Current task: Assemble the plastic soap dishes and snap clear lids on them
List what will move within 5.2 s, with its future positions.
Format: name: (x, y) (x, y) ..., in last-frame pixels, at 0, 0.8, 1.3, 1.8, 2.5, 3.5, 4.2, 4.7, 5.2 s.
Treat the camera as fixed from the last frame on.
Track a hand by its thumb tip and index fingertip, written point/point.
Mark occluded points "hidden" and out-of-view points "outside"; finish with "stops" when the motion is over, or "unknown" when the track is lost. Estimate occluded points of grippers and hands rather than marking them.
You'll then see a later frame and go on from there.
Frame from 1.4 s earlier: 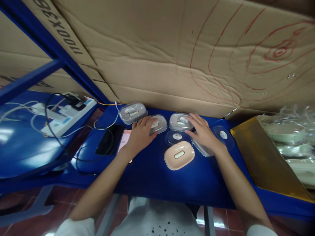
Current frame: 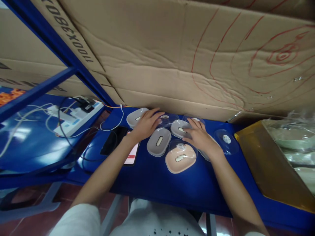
gray slotted soap dish tray: (137, 118) (152, 113) (162, 117) stops
gray slotted soap dish tray: (159, 142) (159, 142) (159, 142) (160, 139) (168, 137) (169, 139) (168, 140) (168, 143) (171, 150)
gray slotted soap dish tray: (180, 129) (183, 128) (186, 128) stops
gray slotted soap dish tray: (205, 150) (205, 150) (207, 146) (208, 143) (215, 127) (216, 131) stops
peach slotted soap dish tray: (181, 158) (181, 158) (181, 158) (181, 158) (181, 158) (189, 155) (190, 155) (192, 158) (200, 157)
clear lid with sticker: (162, 119) (182, 124) stops
clear lid with sticker: (182, 150) (182, 150) (182, 150) (182, 150) (191, 156) (228, 185) (240, 176) stops
left hand: (157, 120)/(162, 113) (149, 118)/(149, 114) (156, 135)/(156, 135) (164, 151)/(166, 145) (172, 156)/(177, 151) (188, 169)/(193, 162) (167, 155)/(168, 144) (161, 162)/(166, 150) (152, 170)/(165, 159)
right hand: (184, 138)/(182, 130) (188, 130)/(188, 131) (204, 149)/(204, 144) (210, 150)/(206, 141) (222, 141)/(226, 132) (212, 180)/(209, 171) (224, 145)/(229, 137) (195, 171)/(191, 160) (201, 172)/(202, 164)

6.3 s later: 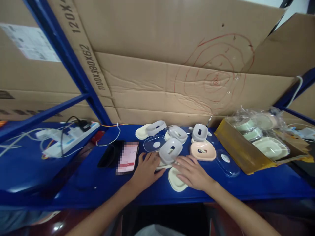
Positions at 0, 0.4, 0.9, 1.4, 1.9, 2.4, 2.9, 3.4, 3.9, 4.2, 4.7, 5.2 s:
gray slotted soap dish tray: (170, 151) (175, 150) (185, 140) (182, 138) (182, 138) (182, 138) (182, 138) (182, 138) (181, 139) (174, 156) (174, 157) (172, 159)
cream soap dish base: (178, 179) (178, 179) (178, 179) (183, 177) (178, 160) (171, 167) (171, 162) (175, 163) (173, 160) (170, 163) hidden hidden
cream soap dish base: (163, 164) (164, 161) (166, 158) (166, 154) (162, 152) (161, 150) (158, 152) (153, 147) stops
left hand: (163, 166)/(162, 160) (166, 170)/(162, 162) (164, 168)/(163, 162) (163, 162)/(164, 157) (161, 163)/(161, 158) (154, 151)/(157, 144) (155, 152)/(159, 148) (165, 175)/(169, 171) (163, 170)/(164, 162) (161, 165)/(163, 159) (165, 171)/(166, 164) (169, 171)/(170, 160)
right hand: (178, 173)/(172, 164) (173, 162)/(174, 154) (184, 150)/(182, 142) (176, 182)/(177, 180) (176, 173)/(170, 167) (173, 170)/(170, 168) (178, 162)/(172, 160) (182, 156)/(175, 150) (185, 149)/(179, 144) (177, 167)/(171, 164) (173, 170)/(166, 166) (175, 159)/(171, 154)

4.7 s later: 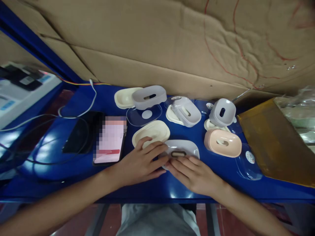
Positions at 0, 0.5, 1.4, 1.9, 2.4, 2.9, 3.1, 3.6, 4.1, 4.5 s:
gray slotted soap dish tray: (180, 153) (175, 155) (178, 155) (184, 173) (180, 161) (176, 158) (177, 153) (177, 152) (177, 156) (176, 167)
gray slotted soap dish tray: (187, 111) (187, 111) (185, 112) (190, 142) (192, 132) stops
clear lid with sticker: (180, 106) (180, 106) (181, 105) (197, 140) (184, 161) (176, 156) (177, 152) (177, 150) (177, 154) (176, 164)
left hand: (164, 168)/(167, 159) (170, 169)/(172, 154) (165, 166)/(166, 158) (168, 174)/(170, 166) (166, 174)/(169, 160) (163, 165)/(174, 148) (162, 162)/(173, 148) (164, 162)/(175, 146) (166, 167)/(175, 147) (166, 178)/(174, 155)
right hand: (176, 171)/(166, 165) (182, 160)/(176, 150) (187, 102)/(179, 94) (202, 140)/(193, 134) (196, 174)/(191, 170) (178, 179)/(175, 162) (179, 170)/(176, 164) (180, 169)/(173, 158) (177, 172)/(173, 154) (188, 183)/(181, 154)

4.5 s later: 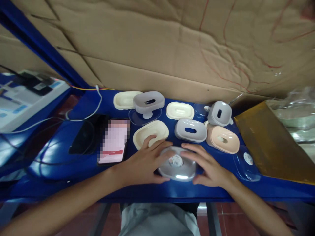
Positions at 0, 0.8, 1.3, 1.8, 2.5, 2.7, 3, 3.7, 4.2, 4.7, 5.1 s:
gray slotted soap dish tray: (149, 102) (149, 102) (155, 100) (179, 111) (182, 112) stops
gray slotted soap dish tray: (177, 165) (177, 166) (85, 89) (121, 97) (124, 99) stops
gray slotted soap dish tray: (190, 130) (190, 130) (190, 130) (190, 130) (189, 141) (191, 138) (190, 139) (173, 144) (179, 143) stops
cream soap dish base: (151, 135) (151, 135) (151, 135) (151, 135) (155, 147) (158, 145) (163, 151) hidden hidden hidden hidden
cream soap dish base: (127, 100) (127, 100) (126, 101) (154, 107) (159, 106) stops
clear lid with sticker: (177, 163) (177, 164) (83, 84) (119, 94) (123, 96) stops
clear lid with sticker: (146, 115) (146, 115) (146, 115) (146, 115) (146, 115) (146, 115) (146, 115) (146, 115) (173, 123) (183, 140) (182, 143)
left hand: (167, 177)/(175, 154) (163, 181)/(174, 155) (94, 104)/(62, 78) (122, 108)/(113, 89) (164, 165)/(171, 152) (162, 156)/(172, 151) (160, 163)/(167, 148) (166, 155)/(170, 140) (169, 132)/(167, 128) (174, 133)/(178, 127) (172, 156)/(176, 130)
right hand: (189, 180)/(182, 153) (198, 151)/(193, 150) (128, 112)/(125, 102) (148, 121)/(153, 114) (188, 153)/(184, 142) (189, 151)/(185, 142) (189, 152)/(185, 142) (175, 160)/(166, 151) (177, 160)/(173, 150) (187, 154)/(186, 137) (182, 155)/(184, 135)

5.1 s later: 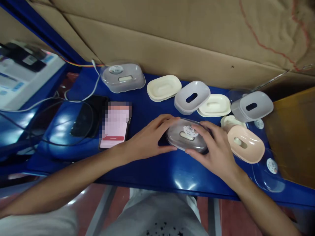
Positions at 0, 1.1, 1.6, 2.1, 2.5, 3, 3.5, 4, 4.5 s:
gray slotted soap dish tray: (187, 136) (179, 135) (179, 135) (176, 136) (174, 133) (177, 134) stops
clear lid with sticker: (188, 134) (180, 133) (180, 133) (176, 134) (176, 131) (178, 132) stops
left hand: (176, 148)/(183, 119) (172, 148)/(174, 114) (170, 149)/(175, 119) (170, 150)/(176, 116) (171, 149)/(176, 116) (168, 147)/(179, 123) (170, 152)/(178, 124) (171, 149)/(180, 124) (170, 149)/(179, 123)
right hand: (187, 148)/(192, 126) (182, 151)/(185, 126) (184, 150)/(187, 126) (180, 154)/(181, 129) (184, 151)/(180, 130) (190, 150)/(179, 135) (188, 152)/(178, 138) stops

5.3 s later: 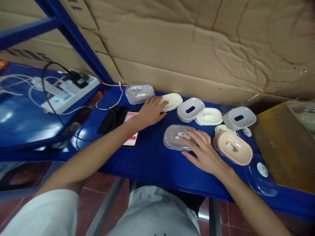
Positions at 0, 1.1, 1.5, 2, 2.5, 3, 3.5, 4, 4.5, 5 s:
gray slotted soap dish tray: (190, 109) (171, 101) (166, 108) (173, 151) (178, 145) (175, 145) (167, 128) (164, 124) stops
gray slotted soap dish tray: (180, 138) (182, 131) (188, 126) (196, 122) (187, 115) stops
peach slotted soap dish tray: (233, 147) (233, 147) (233, 147) (233, 147) (233, 147) (233, 147) (224, 139) (197, 152) (192, 139) (196, 141)
cream soap dish base: (223, 131) (223, 131) (223, 131) (223, 131) (223, 131) (223, 131) (223, 131) (223, 131) (201, 144) (199, 151)
clear lid with sticker: (181, 136) (183, 129) (189, 124) (197, 121) (188, 113) stops
left hand: (164, 112)/(167, 104) (167, 114)/(168, 103) (165, 119)/(163, 109) (162, 163)/(170, 152) (173, 159)/(177, 141) (168, 159)/(178, 141) (170, 144)/(180, 135) (187, 165)/(193, 151) (188, 156)/(187, 150) (188, 152)/(191, 150)
right hand: (184, 151)/(179, 137) (188, 144)/(184, 133) (193, 137)/(192, 125) (198, 132)/(198, 121) (184, 157)/(180, 139) (181, 158)/(173, 146) (215, 146)/(220, 124) (196, 154)/(190, 135) (216, 133)/(209, 123) (217, 133)/(212, 121)

